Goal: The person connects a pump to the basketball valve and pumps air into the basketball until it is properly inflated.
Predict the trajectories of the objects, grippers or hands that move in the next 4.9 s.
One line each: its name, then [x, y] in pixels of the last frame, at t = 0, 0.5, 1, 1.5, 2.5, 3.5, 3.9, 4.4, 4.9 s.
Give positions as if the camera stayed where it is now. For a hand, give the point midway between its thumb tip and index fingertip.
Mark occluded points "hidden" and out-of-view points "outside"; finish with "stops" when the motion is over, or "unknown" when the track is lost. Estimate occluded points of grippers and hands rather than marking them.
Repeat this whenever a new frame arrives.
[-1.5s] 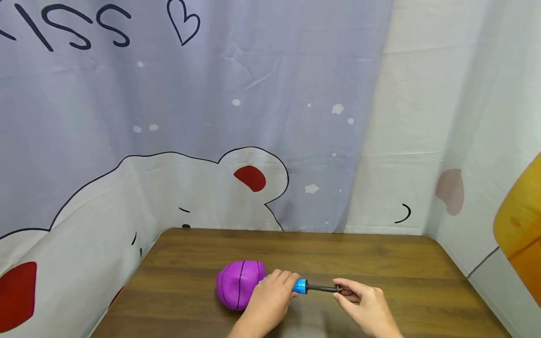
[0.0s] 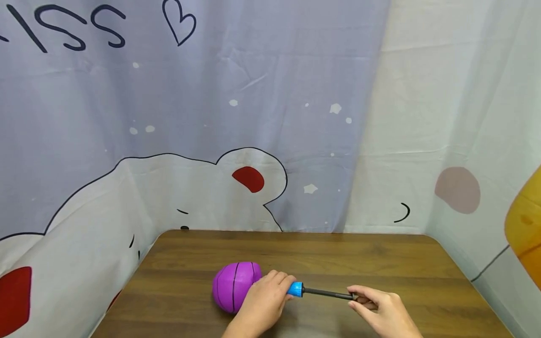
right hand: [342, 294] [327, 290] [311, 290] [345, 293] [312, 293] [308, 287] [317, 293] [347, 297] [309, 292]

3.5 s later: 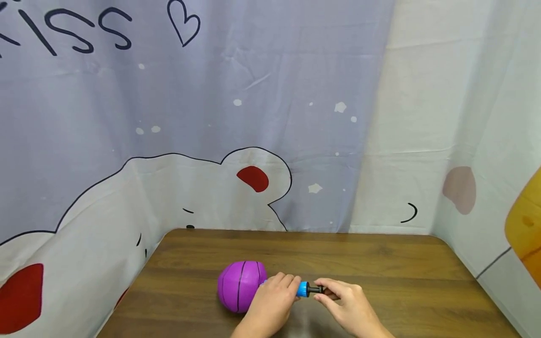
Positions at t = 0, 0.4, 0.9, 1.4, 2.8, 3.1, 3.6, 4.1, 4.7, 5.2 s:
right hand: [312, 287] [321, 293] [351, 297] [313, 292] [316, 293] [312, 295] [348, 304] [324, 296] [328, 301] [347, 303]

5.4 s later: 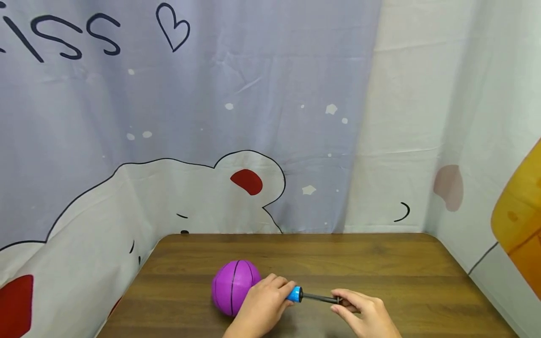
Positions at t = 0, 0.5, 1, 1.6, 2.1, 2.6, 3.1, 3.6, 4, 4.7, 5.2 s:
right hand: [327, 297] [307, 294] [343, 303] [302, 296] [324, 305] [337, 304] [307, 300] [329, 304] [342, 303] [303, 295] [337, 301]

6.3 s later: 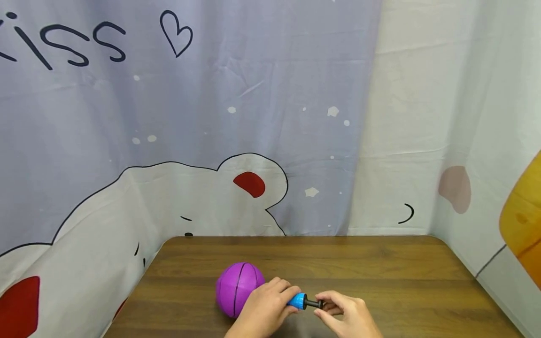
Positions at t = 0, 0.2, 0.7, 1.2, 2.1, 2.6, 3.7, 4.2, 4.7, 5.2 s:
blue hand pump with black plunger: [298, 300] [294, 296] [293, 292] [298, 294] [292, 291] [297, 296] [291, 292] [299, 298] [293, 293] [294, 295]
left hand: [296, 299] [292, 294] [291, 288] [296, 291] [288, 287] [296, 293] [288, 288] [299, 295] [290, 290] [290, 291]
right hand: [311, 302] [327, 302] [339, 300] [307, 293] [341, 296] [312, 296] [332, 298] [311, 297] [341, 298] [329, 299]

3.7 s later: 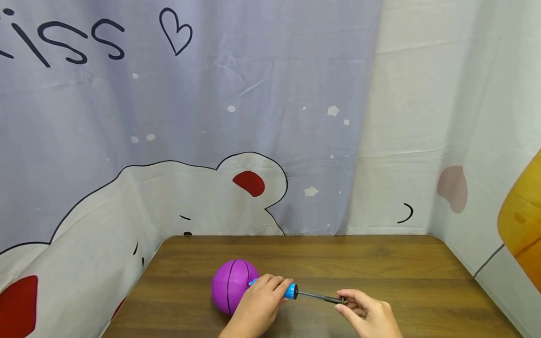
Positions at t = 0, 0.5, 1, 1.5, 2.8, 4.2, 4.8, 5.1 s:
left hand: [288, 287] [298, 294] [290, 290] [290, 290] [288, 288] [288, 288] [299, 295] [293, 290]
right hand: [332, 297] [310, 296] [341, 297] [329, 299] [340, 297] [337, 297] [309, 296] [325, 294]

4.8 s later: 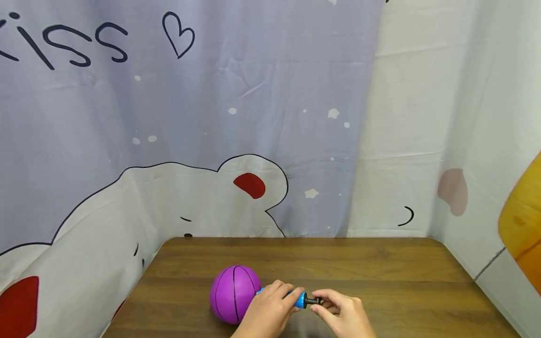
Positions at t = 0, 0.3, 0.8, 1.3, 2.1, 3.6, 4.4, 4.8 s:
blue hand pump with black plunger: [298, 300] [294, 295] [290, 292] [298, 298] [291, 292] [291, 293] [296, 297] [288, 290]
left hand: [299, 297] [293, 292] [288, 289] [297, 296] [289, 288] [290, 290] [295, 294] [286, 288]
right hand: [309, 298] [324, 296] [336, 298] [307, 297] [339, 297] [339, 299] [309, 295] [335, 295]

